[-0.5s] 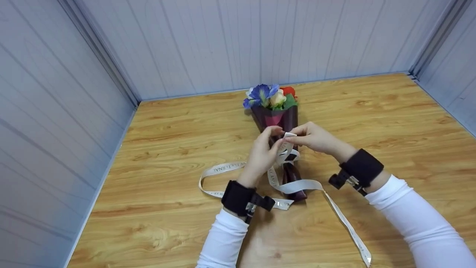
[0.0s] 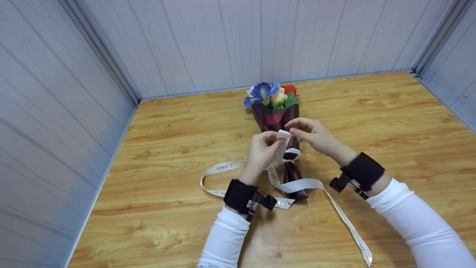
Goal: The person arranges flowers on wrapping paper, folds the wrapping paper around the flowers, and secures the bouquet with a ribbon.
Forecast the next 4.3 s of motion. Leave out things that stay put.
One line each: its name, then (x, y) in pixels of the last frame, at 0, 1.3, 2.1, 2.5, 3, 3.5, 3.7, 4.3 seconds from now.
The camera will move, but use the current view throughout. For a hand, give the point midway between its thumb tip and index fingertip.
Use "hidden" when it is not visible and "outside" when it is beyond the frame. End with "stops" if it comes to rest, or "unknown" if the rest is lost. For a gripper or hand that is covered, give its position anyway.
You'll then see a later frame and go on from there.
left hand: (282, 138) (279, 136) (279, 136) (280, 136) (280, 136) (274, 134) stops
right hand: (286, 130) (278, 182) (287, 153) (291, 146) (291, 142) (295, 138) (297, 142) (306, 141)

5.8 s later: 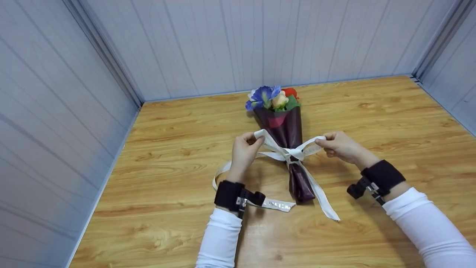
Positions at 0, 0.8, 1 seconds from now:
left hand: (261, 138) (251, 148) (249, 149)

